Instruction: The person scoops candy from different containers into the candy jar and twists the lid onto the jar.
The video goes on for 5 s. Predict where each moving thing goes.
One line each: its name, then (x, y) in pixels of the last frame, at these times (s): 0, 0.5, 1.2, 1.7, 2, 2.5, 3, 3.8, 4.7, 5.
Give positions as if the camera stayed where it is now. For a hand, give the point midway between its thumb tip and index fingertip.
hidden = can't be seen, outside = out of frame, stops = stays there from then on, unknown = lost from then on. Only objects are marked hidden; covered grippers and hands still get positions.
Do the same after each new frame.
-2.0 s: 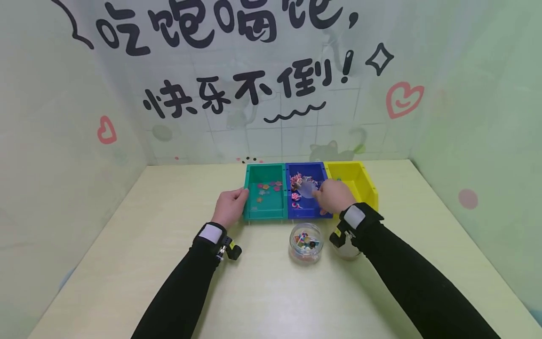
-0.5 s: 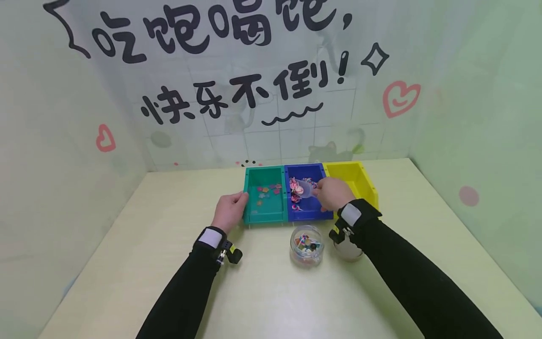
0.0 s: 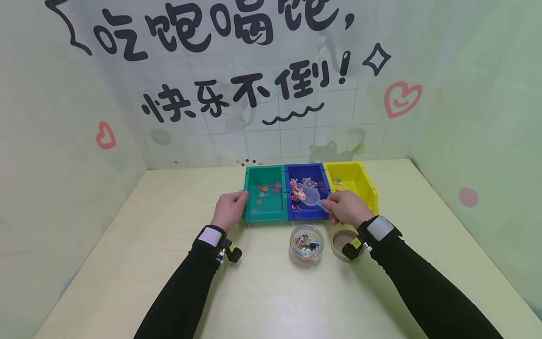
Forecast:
translucent plastic scoop: (311, 196) (317, 193) (324, 187) (331, 183) (336, 182) (337, 184) (341, 193) (341, 217) (340, 218) (341, 207)
scoopful of pink swirl candy: (302, 195) (307, 190) (311, 181) (316, 177) (319, 176) (319, 180) (321, 191) (323, 220) (310, 245) (310, 245)
left hand: (246, 192) (243, 198) (239, 183) (251, 190) (262, 198) (288, 221) (300, 237) stops
right hand: (318, 206) (325, 206) (338, 197) (351, 191) (357, 187) (361, 187) (367, 194) (364, 208) (363, 210) (367, 204)

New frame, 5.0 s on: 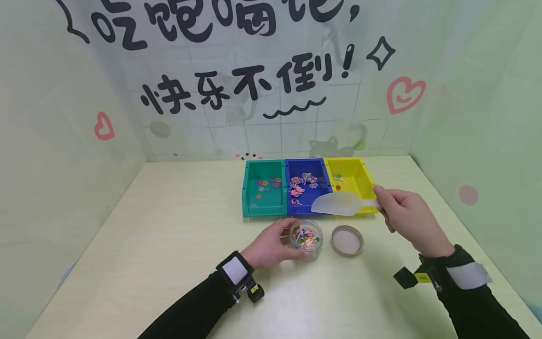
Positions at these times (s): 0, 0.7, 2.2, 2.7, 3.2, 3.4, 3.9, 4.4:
translucent plastic scoop: (342, 203) (357, 176) (360, 196) stops
round white jar lid: (347, 240) (347, 240) (347, 240) (347, 240) (347, 240) (347, 240) (348, 239) (349, 223)
right hand: (368, 201) (373, 188) (366, 205) (371, 213) (353, 224) (345, 228) (341, 239) (344, 220)

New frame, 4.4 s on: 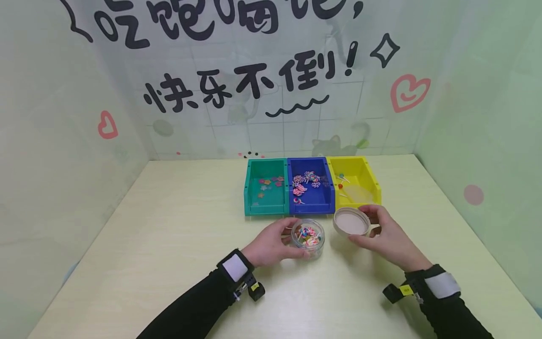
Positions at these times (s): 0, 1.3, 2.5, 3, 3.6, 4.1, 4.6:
round white jar lid: (351, 222) (324, 205) (308, 231) stops
right hand: (347, 220) (319, 203) (299, 239) stops

